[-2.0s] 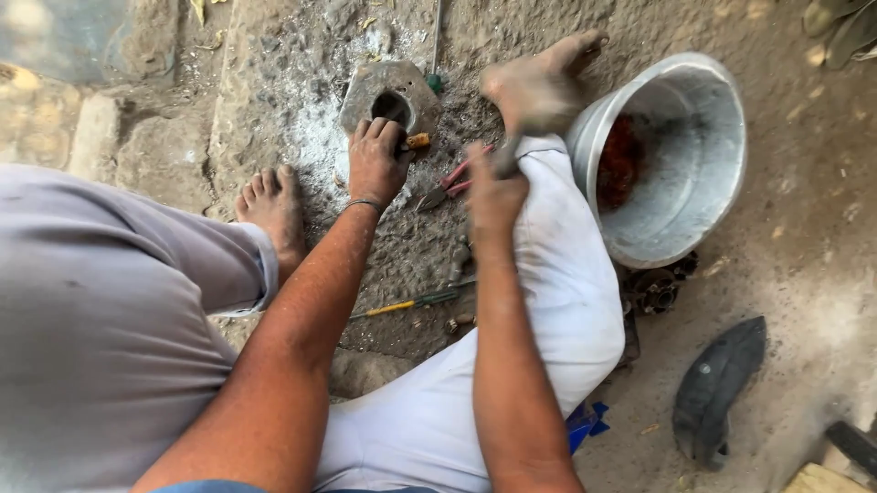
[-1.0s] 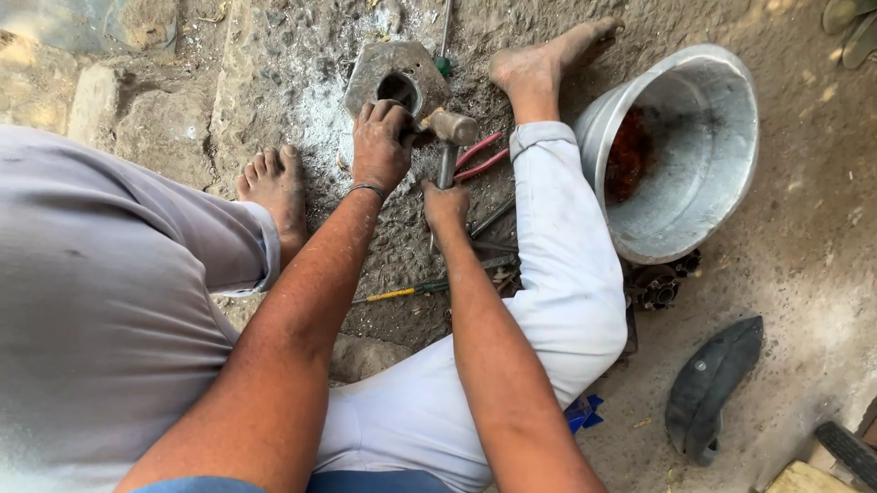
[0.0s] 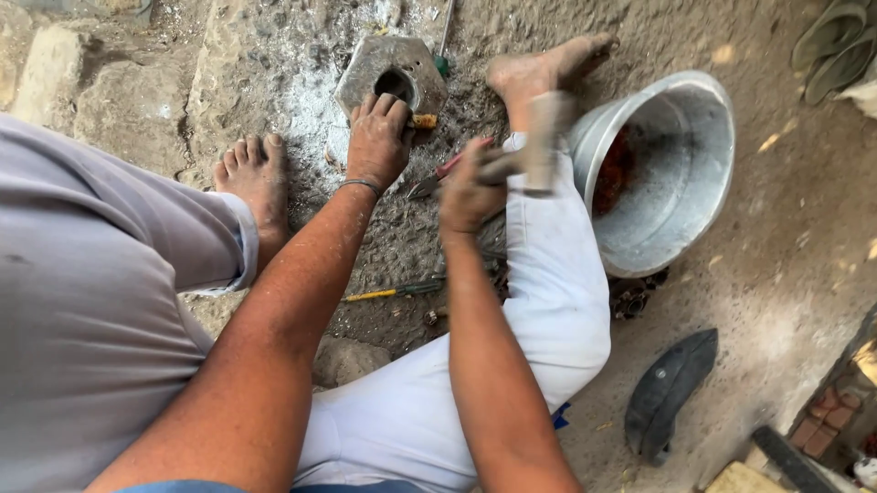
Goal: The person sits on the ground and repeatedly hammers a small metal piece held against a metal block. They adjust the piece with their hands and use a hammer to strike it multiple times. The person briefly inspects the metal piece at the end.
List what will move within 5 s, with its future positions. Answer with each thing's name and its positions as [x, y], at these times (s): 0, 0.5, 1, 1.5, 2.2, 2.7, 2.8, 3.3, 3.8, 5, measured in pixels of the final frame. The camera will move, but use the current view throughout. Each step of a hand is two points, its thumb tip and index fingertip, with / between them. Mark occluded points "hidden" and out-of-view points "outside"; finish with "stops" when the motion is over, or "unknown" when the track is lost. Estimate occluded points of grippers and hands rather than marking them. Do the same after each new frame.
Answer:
metal-handled hammer: [518, 159] [604, 174] [583, 147] [593, 137] [511, 171] [431, 163] [449, 152] [445, 151] [448, 148] [459, 149]
left hand: [412, 128]/[405, 117] [399, 132]/[394, 116] [401, 135]/[394, 115] [398, 133]/[392, 120] [403, 133]/[397, 120] [403, 128]/[399, 116] [404, 128]/[401, 117] [412, 134]/[403, 122] [412, 135]/[405, 125] [430, 126]/[411, 116]
right hand: [479, 142]/[470, 160] [537, 136]/[515, 165] [524, 129]/[511, 159] [529, 135]/[519, 159] [480, 141]/[460, 160] [397, 184]/[416, 192] [414, 169]/[423, 179] [417, 177]/[432, 191] [418, 176]/[429, 192] [427, 162]/[439, 174]

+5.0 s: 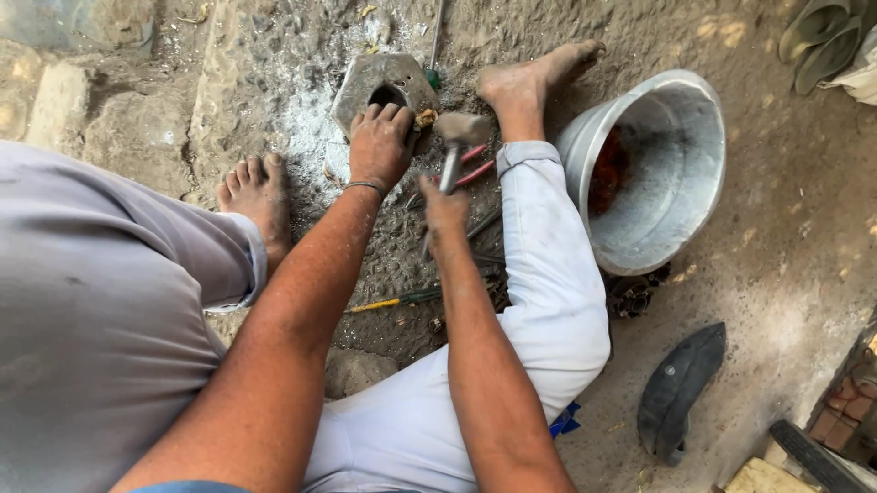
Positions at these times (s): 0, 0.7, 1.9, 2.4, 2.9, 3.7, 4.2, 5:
metal-handled hammer: [454, 153] [450, 160] [442, 155] [438, 157] [455, 150] [539, 123] [535, 128] [435, 145]
left hand: [424, 133]/[405, 124] [423, 147]/[404, 117] [419, 134]/[422, 116] [417, 118]/[411, 111] [408, 98]/[403, 102] [403, 118]/[397, 117] stops
right hand: [423, 168]/[435, 179] [415, 177]/[427, 193] [407, 185]/[416, 195] [405, 188]/[414, 197] [423, 179]/[432, 187] [488, 137]/[490, 159] [486, 142]/[485, 168] [416, 177]/[431, 181]

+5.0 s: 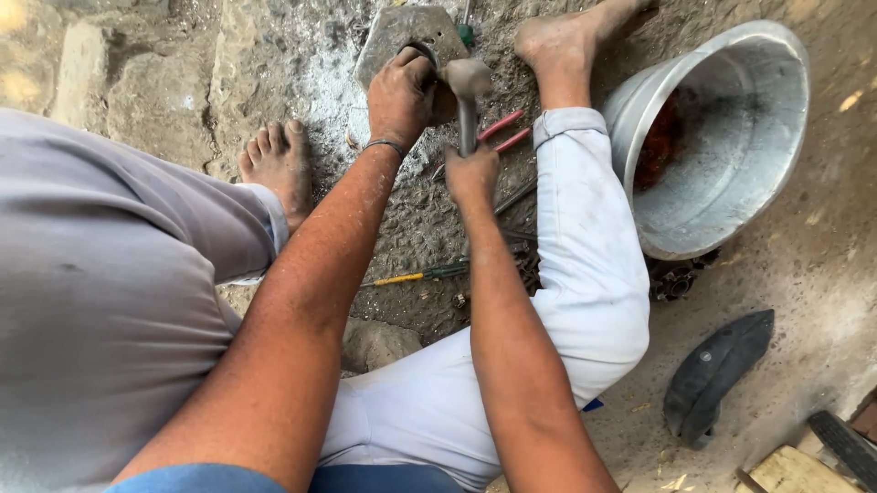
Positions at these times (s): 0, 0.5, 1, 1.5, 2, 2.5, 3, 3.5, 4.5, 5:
metal-handled hammer: [467, 107] [485, 101] [541, 122] [594, 133] [636, 109] [635, 78] [530, 88] [524, 83] [574, 123] [590, 110]
small metal piece with copper-colored end: [451, 72] [452, 72] [453, 70] [453, 69] [451, 69] [453, 68] [456, 65] [444, 87] [442, 103] [442, 100]
left hand: [436, 77]/[433, 74] [439, 78]/[433, 73] [437, 81]/[431, 76] [438, 76]/[432, 75] [438, 76]/[431, 74] [436, 71]/[431, 72] [441, 75]/[433, 70] [425, 98]/[432, 68] [433, 121]/[417, 111] [436, 116]/[418, 110]
right hand: [445, 143]/[461, 148] [467, 115]/[472, 129] [521, 104]/[545, 105] [544, 97]/[523, 119] [555, 98]/[540, 124] [551, 87]/[541, 116] [480, 121]/[498, 129] [479, 111]/[491, 113] [509, 126]/[505, 143] [524, 125]/[519, 147]

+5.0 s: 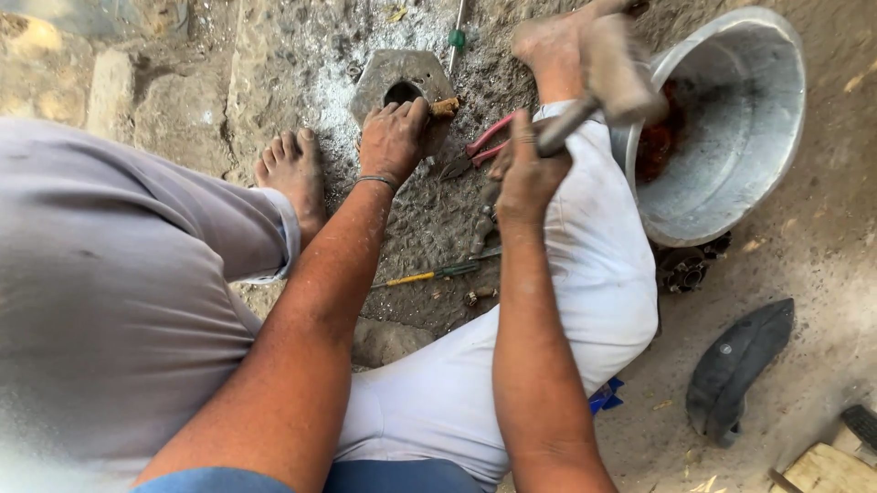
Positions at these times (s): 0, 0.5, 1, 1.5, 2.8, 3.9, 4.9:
metal-handled hammer: [582, 107] [536, 105] [507, 110] [508, 108] [548, 153] [531, 145] [534, 106]
small metal piece with copper-colored end: [441, 108] [441, 106] [443, 104] [443, 103] [444, 100] [445, 99] [442, 88]
right hand: [520, 126]/[517, 146] [488, 136]/[492, 146] [469, 138]/[481, 149] [470, 139]/[482, 153] [512, 125]/[492, 148] [496, 132]/[484, 145] [482, 128]/[489, 139]

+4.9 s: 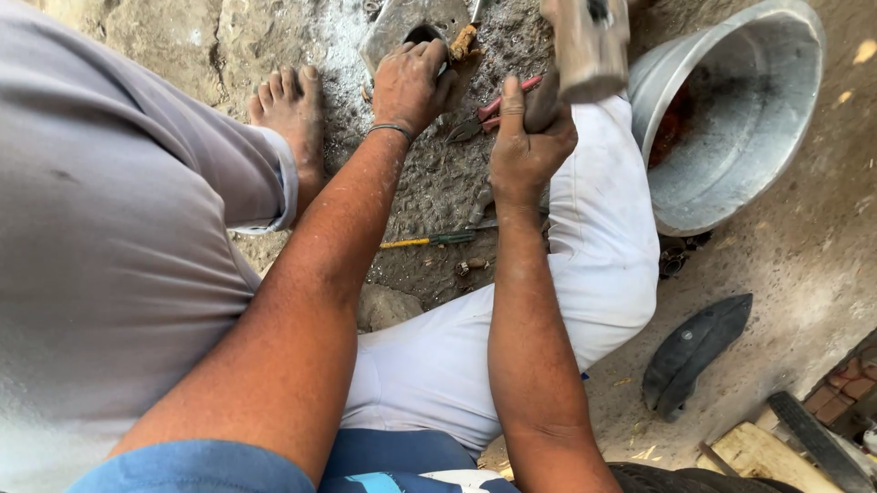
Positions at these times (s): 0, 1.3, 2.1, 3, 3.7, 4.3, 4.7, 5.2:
metal-handled hammer: [562, 75] [480, 86] [535, 61] [510, 84] [502, 61] [472, 90] [490, 123] [516, 120]
small metal piece with copper-colored end: [460, 44] [458, 49] [463, 46] [463, 53] [465, 42] [461, 29] [460, 34] [564, 58]
left hand: [452, 66]/[439, 59] [449, 67]/[438, 63] [447, 68]/[438, 59] [446, 71]/[435, 69] [444, 65]/[438, 55] [441, 68]/[437, 55] [457, 53]/[436, 42] [549, 77]/[547, 68]
right hand: [505, 93]/[509, 105] [469, 106]/[479, 125] [492, 87]/[499, 103] [493, 93]/[493, 106] [464, 100]/[484, 115] [441, 129]/[455, 134] [445, 144]/[455, 156] [578, 92]/[585, 80]

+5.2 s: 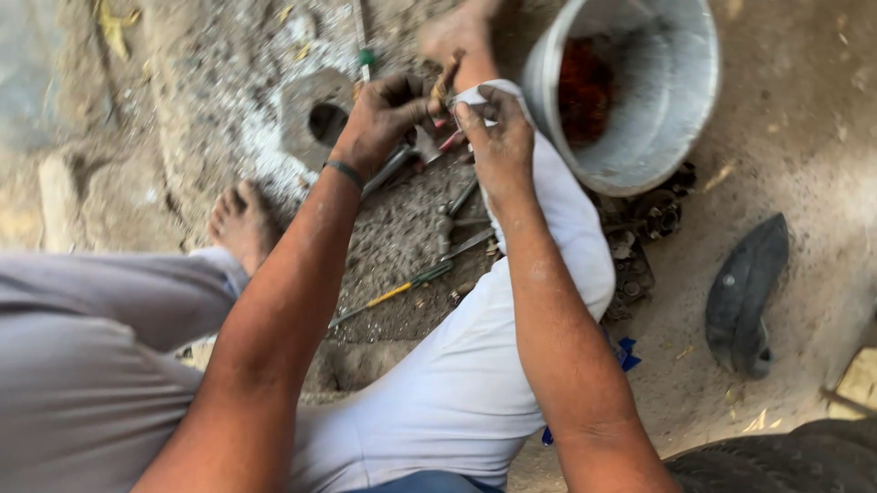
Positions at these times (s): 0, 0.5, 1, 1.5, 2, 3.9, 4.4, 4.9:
small metal piece with copper-colored end: [443, 86] [464, 85] [437, 59] [424, 68] [338, 104] hidden hidden [349, 106]
left hand: [437, 107]/[433, 100] [457, 117]/[453, 82] [426, 86]/[444, 66] [419, 93]/[428, 79] [335, 118]/[327, 121] [439, 214]/[440, 196] [449, 211]/[446, 207] [405, 141]/[398, 133]
right hand: [463, 109]/[471, 96] [455, 102]/[455, 111] [462, 89]/[463, 94] [471, 91]/[479, 90] [462, 86]/[466, 93] unknown

